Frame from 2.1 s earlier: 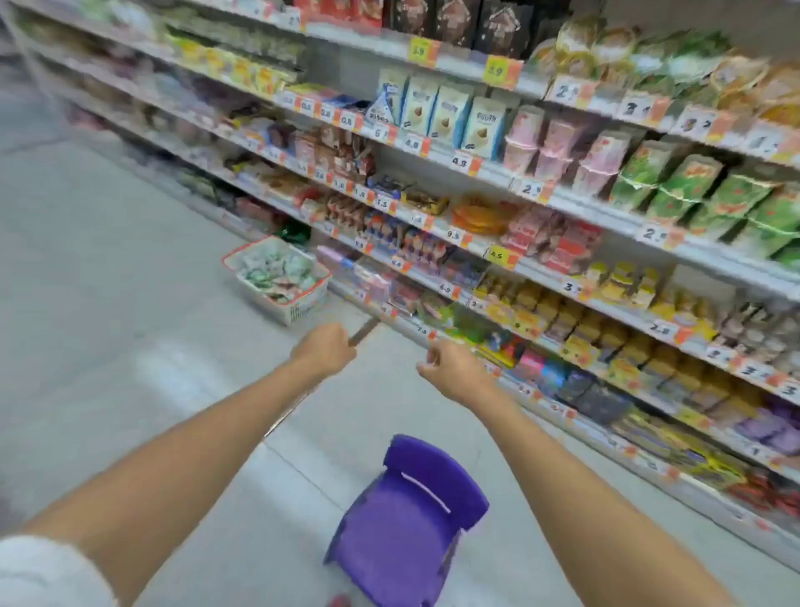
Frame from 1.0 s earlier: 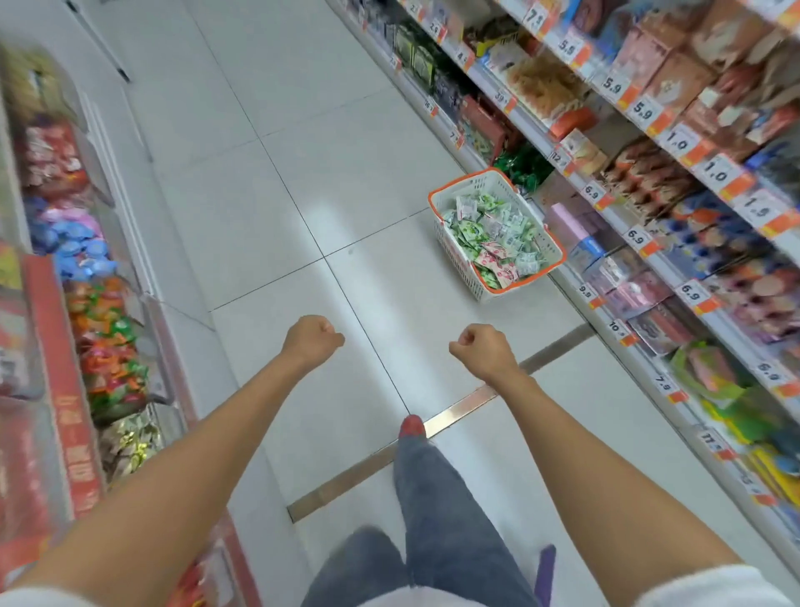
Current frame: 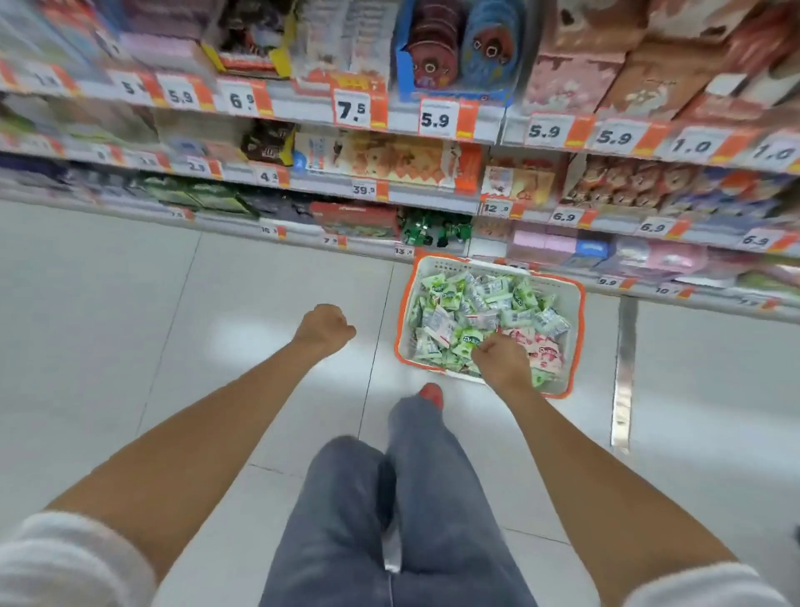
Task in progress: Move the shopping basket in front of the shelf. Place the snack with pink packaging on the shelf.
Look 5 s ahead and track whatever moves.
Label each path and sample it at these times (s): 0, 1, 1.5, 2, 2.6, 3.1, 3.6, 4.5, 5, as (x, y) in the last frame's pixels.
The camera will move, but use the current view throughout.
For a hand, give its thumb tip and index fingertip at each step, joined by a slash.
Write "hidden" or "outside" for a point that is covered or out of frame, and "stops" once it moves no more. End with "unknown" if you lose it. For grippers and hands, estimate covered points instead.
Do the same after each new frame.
white shopping basket with orange rim: (490, 325) (486, 335) (489, 394) (627, 575) outside outside outside outside outside
left hand: (343, 335)/(338, 338) (497, 278)/(499, 270) (529, 336)/(523, 327) (737, 537)/(726, 513) outside outside outside outside outside
right hand: (477, 356)/(476, 364) (474, 378)/(477, 380) (487, 482)/(491, 486) outside outside outside outside outside outside

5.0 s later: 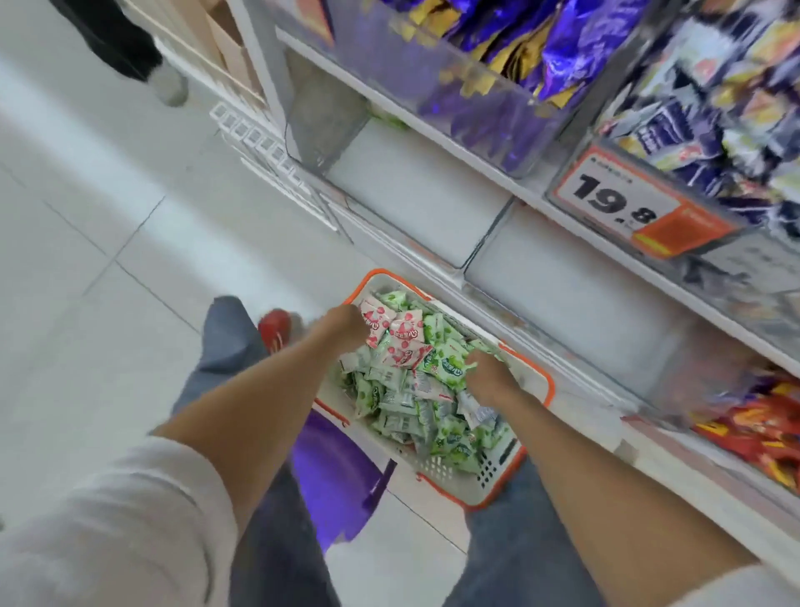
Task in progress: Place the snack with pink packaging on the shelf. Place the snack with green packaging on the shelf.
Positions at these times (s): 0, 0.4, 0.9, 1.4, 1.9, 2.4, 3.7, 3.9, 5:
pink snack packet: (404, 352) (404, 352) (404, 352) (412, 360) (420, 349) (450, 336) (568, 202) (564, 196) (547, 220)
right hand: (474, 374)/(469, 361) (441, 381)/(435, 363) (437, 376)/(433, 363) (443, 365)/(441, 344) (415, 350)/(418, 342) (448, 341)/(448, 333) (539, 220)/(581, 205) (547, 200)/(580, 195) (468, 354)/(467, 353)

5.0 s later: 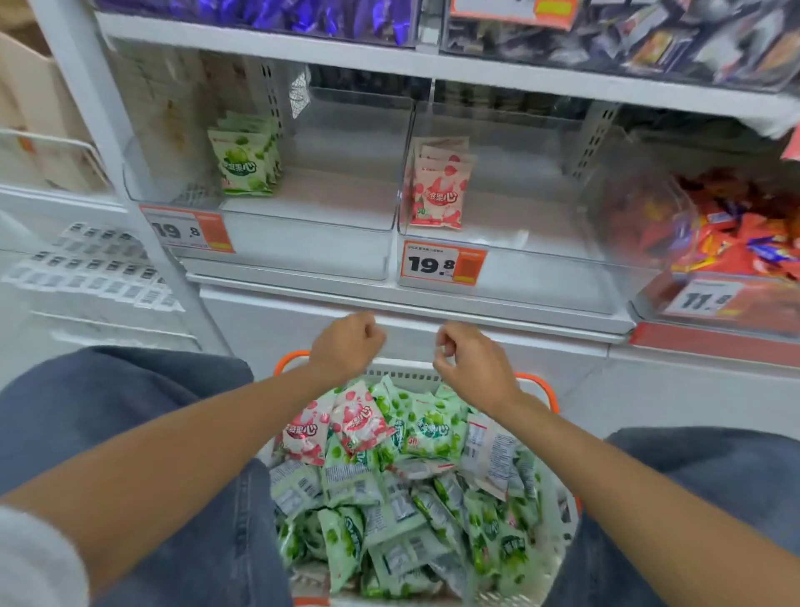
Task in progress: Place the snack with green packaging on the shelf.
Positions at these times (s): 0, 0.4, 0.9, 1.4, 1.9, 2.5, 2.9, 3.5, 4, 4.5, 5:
green snack packet: (398, 407) (398, 407) (383, 360) (335, 272) (253, 152) (245, 166) (244, 172) (238, 210) (239, 174) stops
left hand: (378, 333)/(368, 348) (348, 391)/(343, 407) (382, 339)/(379, 368) (327, 242)/(304, 281) (175, 131)/(186, 164) (168, 160)/(175, 182) (169, 160)/(176, 181) (174, 164)/(179, 190) (160, 155)/(171, 178) (164, 155)/(174, 175) (166, 157)/(177, 179)
right hand: (443, 353)/(441, 351) (436, 421)/(439, 396) (380, 358)/(384, 354) (336, 286)/(345, 282) (263, 167)/(269, 161) (241, 187)/(260, 173) (235, 192)/(259, 182) (265, 225)/(259, 203) (252, 180)/(263, 194) (241, 175)/(265, 181) (236, 174)/(259, 180)

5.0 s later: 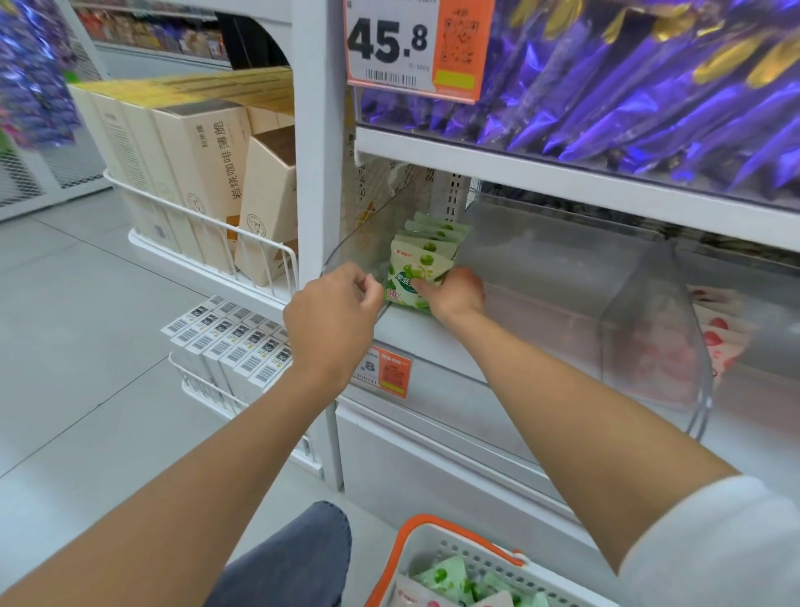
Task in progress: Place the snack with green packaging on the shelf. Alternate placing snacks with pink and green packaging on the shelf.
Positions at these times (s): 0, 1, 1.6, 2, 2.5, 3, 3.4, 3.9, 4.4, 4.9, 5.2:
pink snack packet: (495, 601) (495, 601) (495, 601) outside (747, 400) (670, 366) (670, 369) (714, 384) stops
green snack packet: (416, 277) (417, 330) stops
green snack packet: hidden hidden hidden hidden outside outside outside outside outside (555, 577) (545, 424)
left hand: (365, 274)/(367, 297) (412, 313)/(413, 338) (449, 578)/(440, 602) (500, 597)/outside outside/(755, 413) (650, 353)/(654, 379) (655, 353)/(655, 376) (653, 523)/(650, 558) outside outside/(554, 592) (538, 470)/(541, 433)
right hand: (411, 280)/(430, 287) (505, 325)/(503, 326) outside outside outside (692, 402)/(696, 379) (682, 404)/(707, 392) (770, 575)/(772, 573) outside (604, 598)/(594, 581) (583, 453)/(582, 431)

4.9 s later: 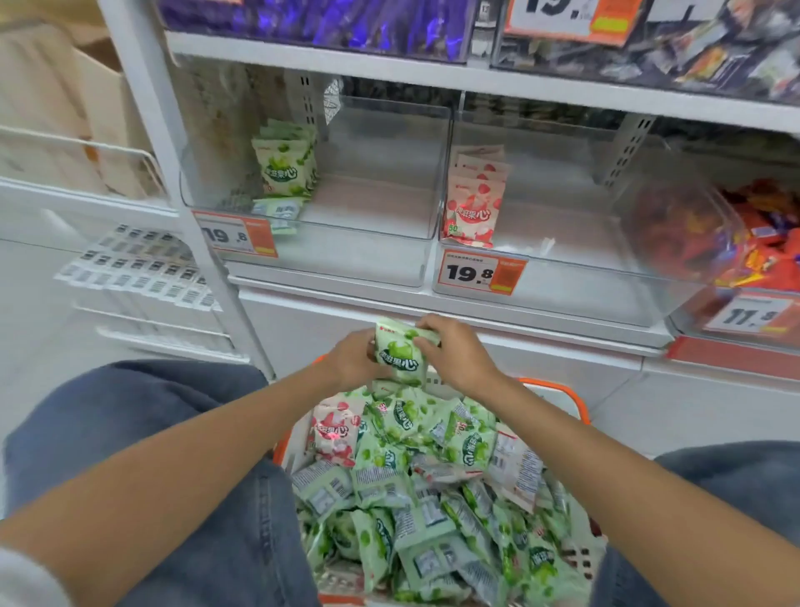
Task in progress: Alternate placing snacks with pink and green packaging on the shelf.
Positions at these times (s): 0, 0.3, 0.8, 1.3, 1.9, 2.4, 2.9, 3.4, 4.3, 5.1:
green snack packet: (278, 213) (278, 213) (284, 213) (282, 185) (269, 146) (275, 152) stops
green snack packet: (401, 350) (362, 244) (339, 157) (343, 185) (285, 184) (280, 189) (278, 186) (272, 164) stops
green snack packet: (406, 415) (406, 415) (406, 415) (406, 415) (406, 415) (406, 415) (406, 415) (406, 415) (384, 404) (271, 165)
left hand: (392, 379)/(396, 353) (356, 267)/(357, 247) (263, 237)/(281, 211) (270, 169)/(271, 153) (243, 184)/(255, 164) (257, 176)/(262, 169) (267, 177)/(267, 176) (336, 284)/(339, 288) (365, 413)/(362, 378) (249, 172)/(229, 146)
right hand: (416, 339)/(413, 335) (374, 246)/(375, 235) (343, 149)/(350, 147) (348, 171)/(354, 170) (289, 172)/(297, 174) (280, 205)/(296, 189) (305, 201)/(322, 183) (377, 297)/(373, 295) (405, 415)/(417, 418) (285, 162)/(286, 159)

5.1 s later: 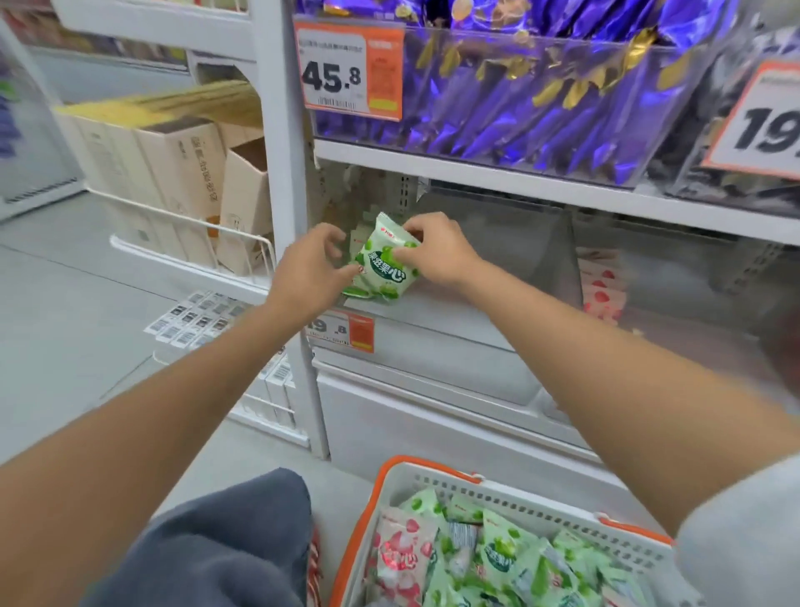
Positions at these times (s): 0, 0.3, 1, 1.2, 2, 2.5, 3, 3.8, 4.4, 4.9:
pink snack packet: (402, 554) (402, 554) (402, 554) (402, 554) (402, 554) (403, 556) (553, 448) (571, 315) (575, 323) (573, 324)
green snack packet: (382, 259) (367, 276) stops
left hand: (362, 265)/(344, 237) (338, 264)/(337, 258) (336, 268)/(340, 262) (337, 268)/(341, 261) (434, 420)/(430, 429) (406, 537)/(408, 520) (582, 466)/(569, 461) (565, 265)/(558, 297) stops
right hand: (397, 257)/(399, 254) (372, 269)/(379, 251) (364, 299)/(380, 290) (367, 296)/(381, 287) (487, 421)/(487, 418) (513, 574)/(502, 568) (569, 494)/(574, 478) (574, 331)/(585, 320) (582, 342)/(600, 323) (579, 349)/(595, 299)

